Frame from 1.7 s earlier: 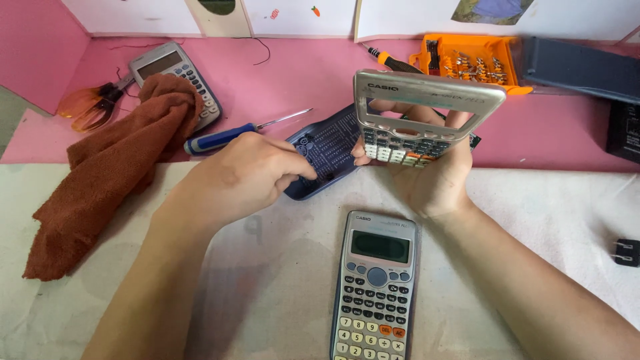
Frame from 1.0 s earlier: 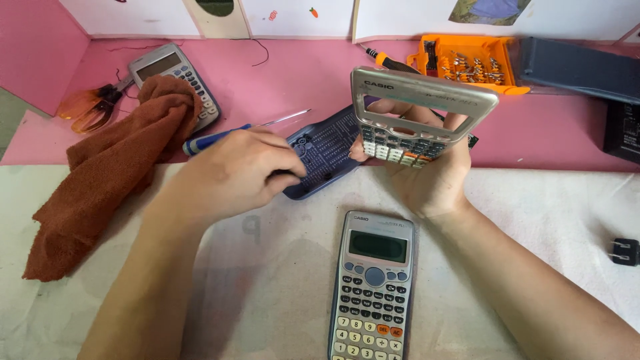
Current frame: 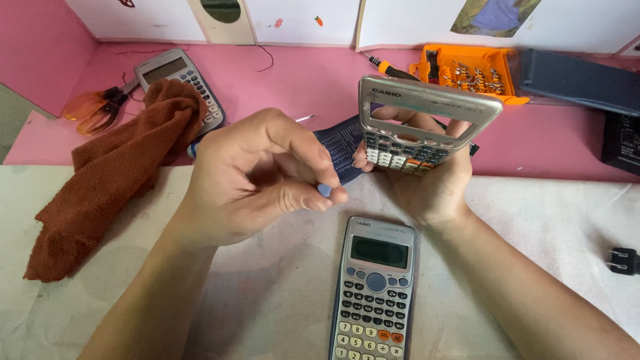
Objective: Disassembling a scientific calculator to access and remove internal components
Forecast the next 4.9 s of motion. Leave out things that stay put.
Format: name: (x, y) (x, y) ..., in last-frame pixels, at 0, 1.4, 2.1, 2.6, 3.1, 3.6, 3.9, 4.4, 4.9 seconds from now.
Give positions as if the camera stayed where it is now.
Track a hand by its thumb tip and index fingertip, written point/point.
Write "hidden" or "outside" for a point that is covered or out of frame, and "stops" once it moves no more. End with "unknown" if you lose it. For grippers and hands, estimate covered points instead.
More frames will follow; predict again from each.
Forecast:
small black calculator key: hidden hidden hidden (328, 216) (332, 213) (337, 211) (335, 201) (332, 185) (337, 196)
left hand: (331, 201)/(318, 162) (297, 140)/(316, 134) (309, 199)/(315, 180) (335, 236)/(322, 190) (326, 198)/(326, 180) (338, 222)/(334, 202) (340, 224)/(350, 205) (330, 187)/(348, 182) (339, 210)/(346, 184)

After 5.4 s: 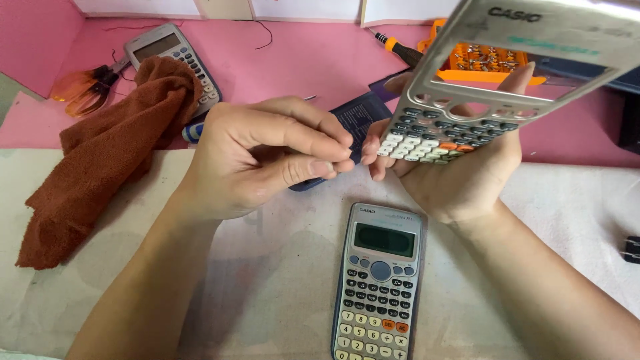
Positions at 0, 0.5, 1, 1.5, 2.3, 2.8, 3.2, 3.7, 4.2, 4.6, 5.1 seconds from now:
silver calculator front casing: (485, 90) (367, 244) (342, 269) (346, 265) (347, 266) (347, 261) (357, 250) (361, 228) (359, 230) (354, 232) (348, 236)
small black calculator key: hidden hidden hidden hidden hidden hidden hidden hidden hidden (346, 148) (344, 184)
left hand: (334, 169)/(344, 154) (335, 165)/(348, 153) (364, 225)/(372, 200) (367, 221)/(366, 211) (344, 211)/(359, 209) (346, 208)/(351, 204) (313, 196)/(328, 189) (325, 230)/(316, 218) (318, 134)/(328, 129) (337, 160)/(346, 142) (350, 198)/(343, 175)
right hand: (501, 88)/(393, 109) (440, 194)/(353, 150) (415, 249)/(351, 176) (419, 232)/(349, 154) (413, 251)/(345, 159) (420, 229)/(347, 151) (440, 210)/(356, 143) (445, 182)/(360, 132) (438, 182)/(360, 134) (428, 183)/(359, 133) (418, 186)/(354, 138)

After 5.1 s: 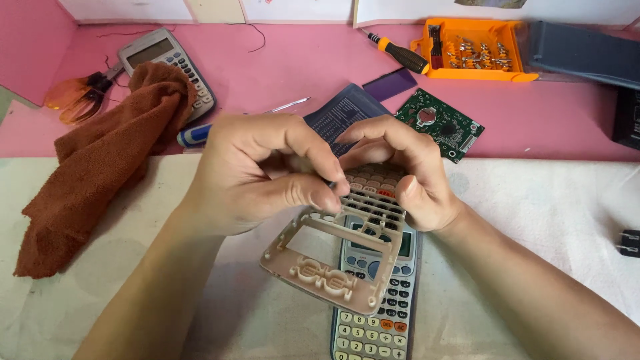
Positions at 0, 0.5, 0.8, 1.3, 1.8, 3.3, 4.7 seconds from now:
silver calculator front casing: (340, 238) (337, 239) (338, 240) (339, 240) (335, 254) (332, 264) (336, 257)
small black calculator key: (334, 186) (339, 197) (345, 211) (346, 200) (365, 218) hidden hidden
left hand: (340, 200)/(333, 177) (337, 208)/(353, 187) (342, 223)/(357, 201) (346, 199)/(350, 189) (357, 219)/(367, 213) (350, 217)/(355, 221) (346, 222)/(359, 218)
right hand: (407, 187)/(345, 139) (402, 186)/(341, 140) (398, 183)/(342, 140) (400, 191)/(339, 144) (390, 211)/(341, 155) (392, 234)/(340, 164) (392, 207)/(339, 159)

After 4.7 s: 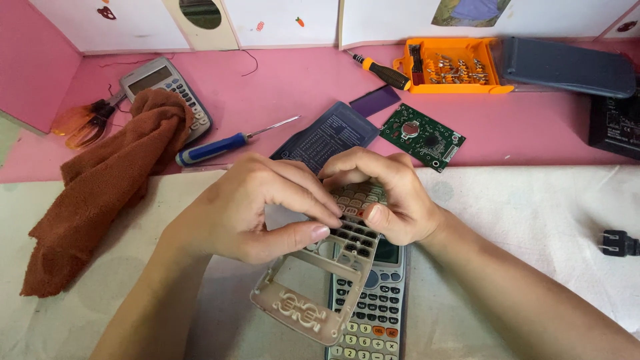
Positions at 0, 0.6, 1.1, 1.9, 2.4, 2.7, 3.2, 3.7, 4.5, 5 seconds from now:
silver calculator front casing: (322, 264) (334, 259) (334, 246) (339, 239) (449, 144) (460, 120) (455, 109) (446, 112) (319, 252) (321, 261)
left hand: (330, 230)/(342, 226) (326, 248)/(349, 224) (318, 266)/(346, 220) (273, 167)/(350, 169) (328, 192)/(325, 176) (308, 183)/(314, 174) (288, 171)/(311, 169) (290, 178)/(310, 169) (310, 176)/(316, 168) (296, 148)/(317, 141)
right hand: (368, 215)/(324, 173) (383, 191)/(332, 162) (395, 222)/(352, 156) (422, 203)/(367, 152) (490, 118)/(390, 124) (479, 117)/(397, 123) (482, 102)/(380, 122) (472, 100)/(380, 127) (393, 270)/(343, 177) (393, 290)/(340, 194)

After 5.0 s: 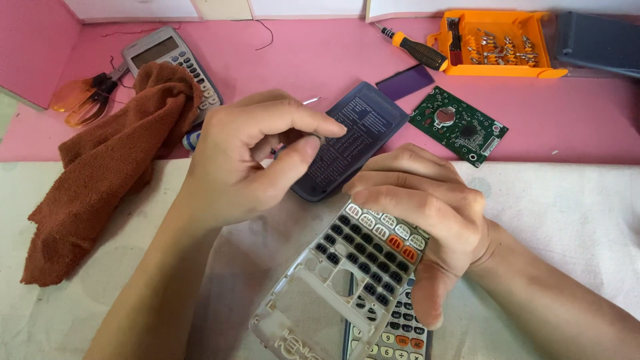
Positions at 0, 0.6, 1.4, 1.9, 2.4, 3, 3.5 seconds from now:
silver calculator front casing: (342, 280) (344, 276) (363, 252) (407, 175) (403, 160) (366, 223) (369, 215)
small black calculator key: hidden hidden hidden (272, 156) (276, 162) (291, 153) (311, 142)
left hand: (314, 139)/(340, 132) (334, 215)/(343, 185) (311, 135)/(325, 119) (264, 168)/(279, 140) (264, 151)/(283, 154) (269, 156)/(284, 160) (314, 153)/(312, 135)
right hand: (432, 324)/(367, 198) (425, 298)/(373, 180) (450, 237)/(387, 154) (521, 159)/(430, 122) (509, 136)/(430, 116) (442, 228)/(398, 142) (444, 209)/(396, 137)

